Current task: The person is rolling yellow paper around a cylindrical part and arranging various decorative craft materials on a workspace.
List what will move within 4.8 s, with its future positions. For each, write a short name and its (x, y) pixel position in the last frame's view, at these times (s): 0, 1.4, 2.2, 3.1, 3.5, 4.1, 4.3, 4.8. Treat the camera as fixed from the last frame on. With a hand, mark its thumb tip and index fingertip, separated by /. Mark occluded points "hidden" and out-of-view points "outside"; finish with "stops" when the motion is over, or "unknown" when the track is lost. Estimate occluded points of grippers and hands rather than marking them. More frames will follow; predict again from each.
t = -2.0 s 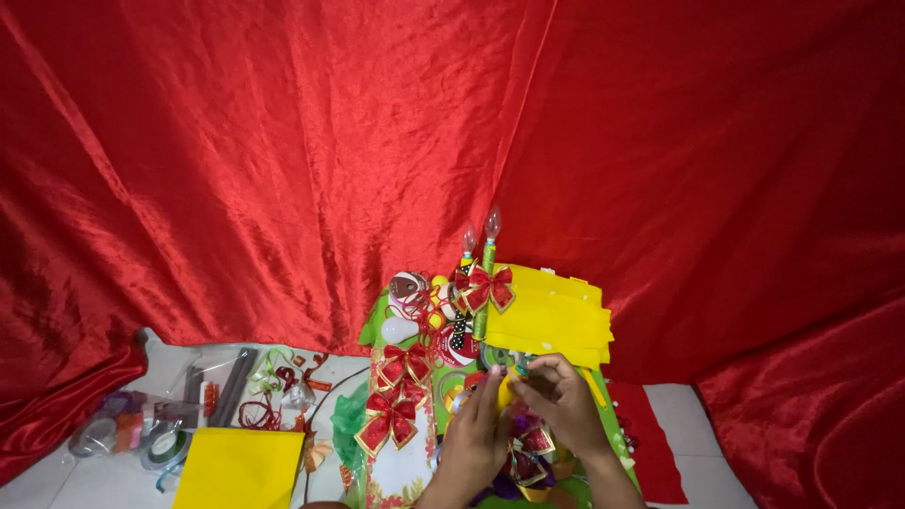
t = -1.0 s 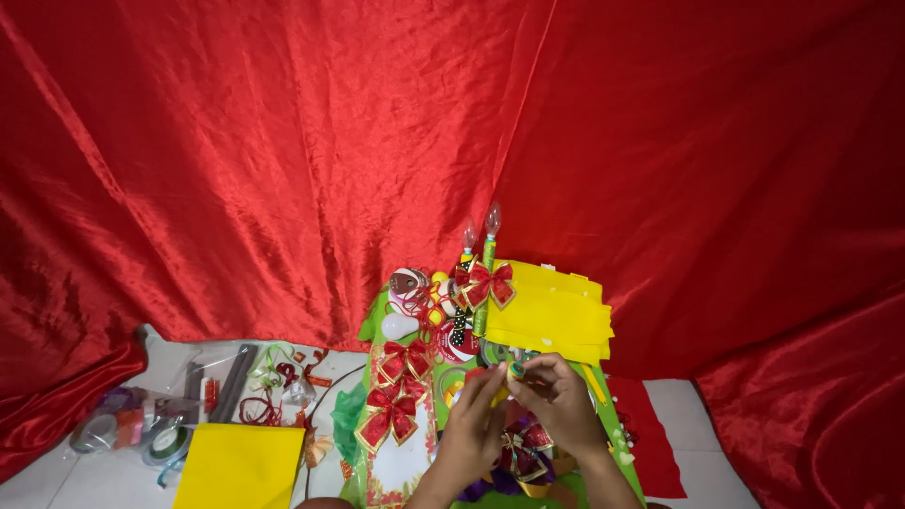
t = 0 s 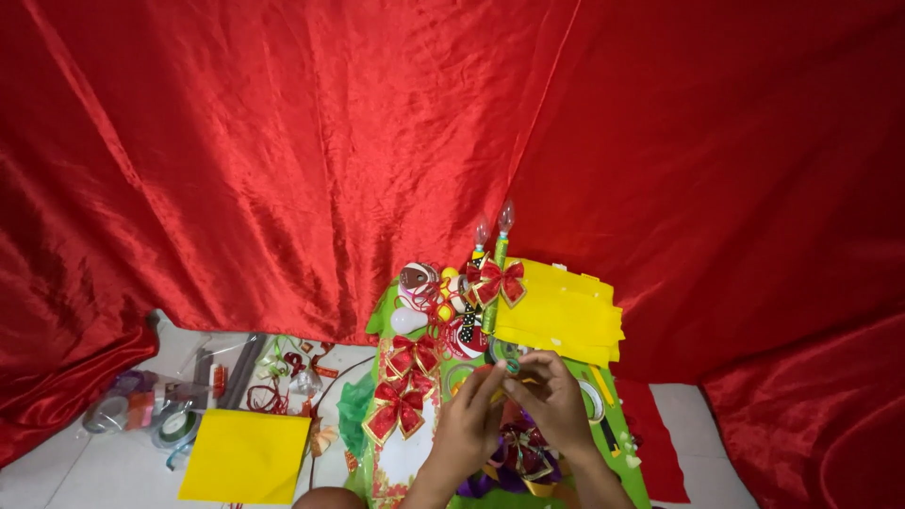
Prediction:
yellow paper-covered tube with teal tip: (496, 399) (476, 421) (485, 417) (494, 409) stops
left hand: (500, 402)/(504, 361) (490, 398)/(490, 369) (496, 394)/(497, 365) (487, 383)/(502, 366) (502, 399)/(500, 368) (496, 400)/(498, 369) (494, 394)/(500, 369) (487, 387)/(498, 372)
right hand: (508, 384)/(517, 364) (511, 385)/(504, 380) (509, 378)/(507, 384) (513, 383)/(511, 383) (509, 385)/(509, 388) stops

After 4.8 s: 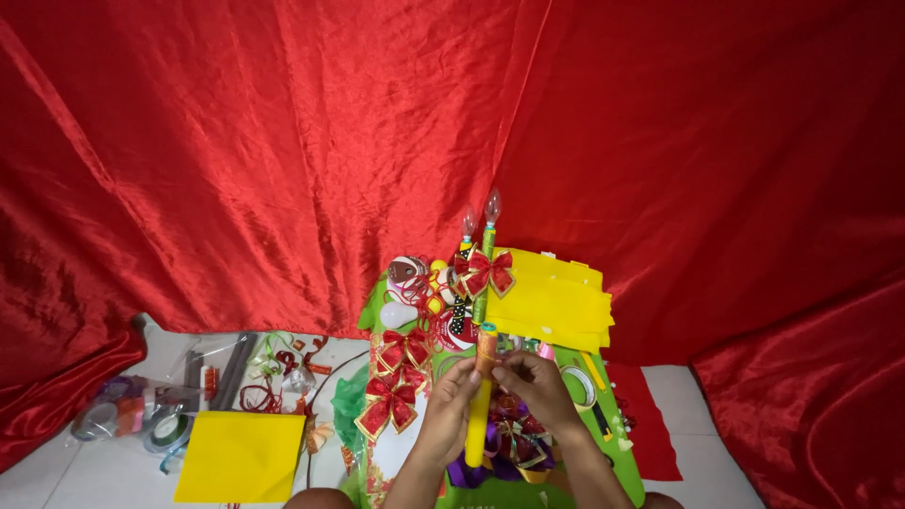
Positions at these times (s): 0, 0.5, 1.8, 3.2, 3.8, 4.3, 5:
orange glitter ribbon: (485, 355) (489, 360) (491, 360) (460, 355) (459, 367) stops
left hand: (478, 376)/(488, 361) (484, 384)/(492, 358) (497, 385)/(501, 369) (465, 371)/(472, 357) (480, 386)/(482, 360) stops
right hand: (497, 374)/(497, 378) (501, 378)/(500, 375) (502, 381)/(503, 385) (508, 429)/(488, 424) (532, 428)/(516, 417) (536, 428)/(511, 427) (531, 426)/(518, 415)

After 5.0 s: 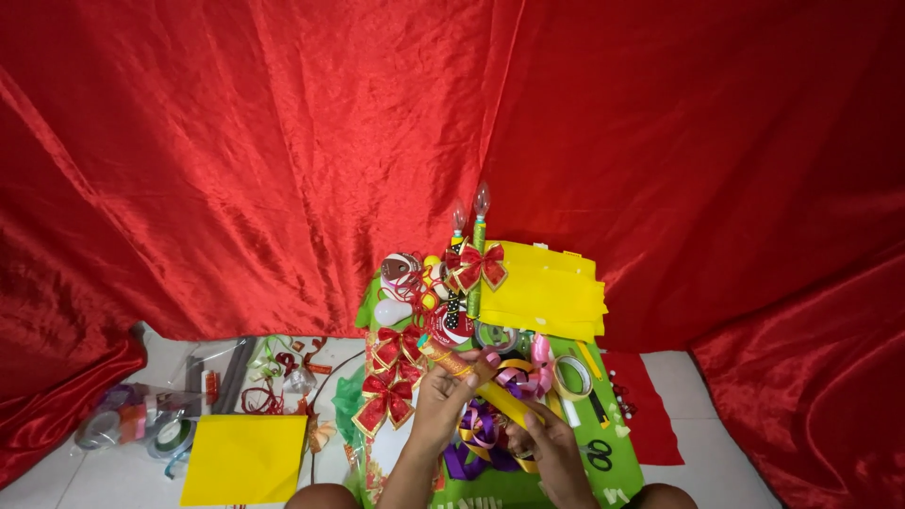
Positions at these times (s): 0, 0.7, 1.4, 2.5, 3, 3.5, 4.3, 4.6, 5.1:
yellow paper-covered tube with teal tip: (482, 386) (483, 385) (485, 390) (485, 384) (486, 385) (487, 381) (489, 381) (494, 398) (502, 445)
orange glitter ribbon: (455, 363) (456, 363) (460, 372) (463, 368) (465, 371) (467, 367) (468, 366) (476, 383) (486, 435)
left hand: (476, 380)/(478, 356) (481, 380)/(480, 356) (485, 390)/(483, 360) (489, 388)/(486, 355) (493, 391)/(492, 359) (493, 388)/(490, 355) (503, 391)/(496, 358) (504, 414)/(499, 378) (517, 463)/(511, 429)
right hand: (529, 417)/(516, 406) (523, 429)/(522, 402) (546, 413)/(521, 407) (526, 425)/(527, 402) (527, 430)/(535, 389) (529, 423)/(530, 399) (528, 425)/(529, 400) (528, 437)/(531, 405) (522, 468)/(522, 449)

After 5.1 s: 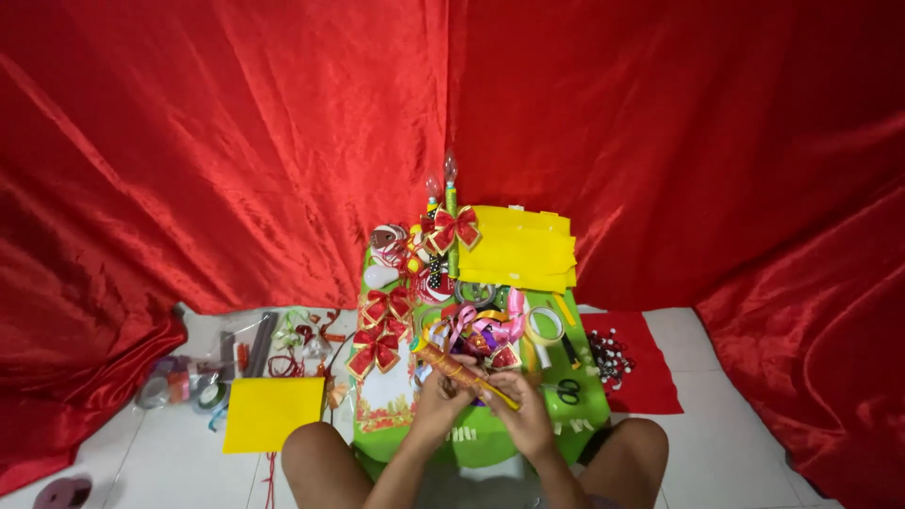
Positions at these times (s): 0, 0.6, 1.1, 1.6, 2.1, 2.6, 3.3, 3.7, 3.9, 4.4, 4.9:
yellow paper-covered tube with teal tip: (467, 378) (468, 386) (466, 383) (443, 392) (425, 394) (428, 394) (432, 386) (446, 391) (449, 395) (451, 399) (438, 395)
orange glitter ribbon: (452, 369) (455, 377) (457, 371) (435, 385) (417, 379) (420, 380) (423, 374) (435, 381) (438, 385) (441, 389) (426, 382)
small piece of masking tape: hidden hidden hidden hidden hidden hidden hidden (493, 422) (471, 414) (469, 421) (511, 416)
left hand: (479, 391)/(474, 363) (483, 393)/(477, 371) (475, 408)/(473, 387) (456, 409)/(463, 400) (432, 407)/(445, 402) (434, 408)/(446, 401) (442, 401)/(451, 391) (462, 409)/(465, 396) (466, 418)/(467, 404) (471, 423)/(471, 406) (455, 418)/(455, 403)
right hand: (485, 397)/(488, 382) (491, 407)/(492, 392) (490, 404)/(490, 391) (499, 413)/(502, 396) (570, 425)/(566, 410) (562, 427)/(562, 416) (557, 434)/(559, 433) (504, 427)/(507, 428) (484, 414)/(484, 415) (477, 419)/(485, 418) (515, 419)/(523, 425)

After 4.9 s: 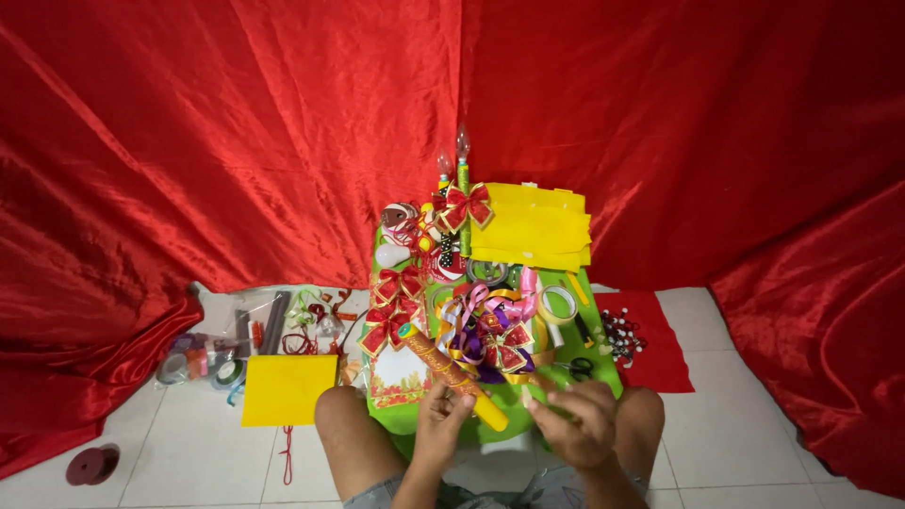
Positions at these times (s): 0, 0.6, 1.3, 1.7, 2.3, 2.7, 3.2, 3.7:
yellow paper-covered tube with teal tip: (454, 378) (437, 381) (444, 383) (444, 383) (440, 385) stops
small piece of masking tape: (526, 397) (563, 392) (590, 395) (594, 375) (607, 351) hidden hidden hidden
left hand: (471, 400)/(470, 385) (456, 403)/(457, 384) (462, 404)/(462, 388) (463, 404)/(463, 391) (458, 405)/(458, 390) stops
right hand: (530, 400)/(538, 406) (561, 401)/(564, 398) (593, 395)/(589, 392) (590, 376)/(590, 375) (604, 368)/(602, 361) (602, 392)/(594, 378) (591, 408)/(588, 402) (582, 375)/(584, 375)

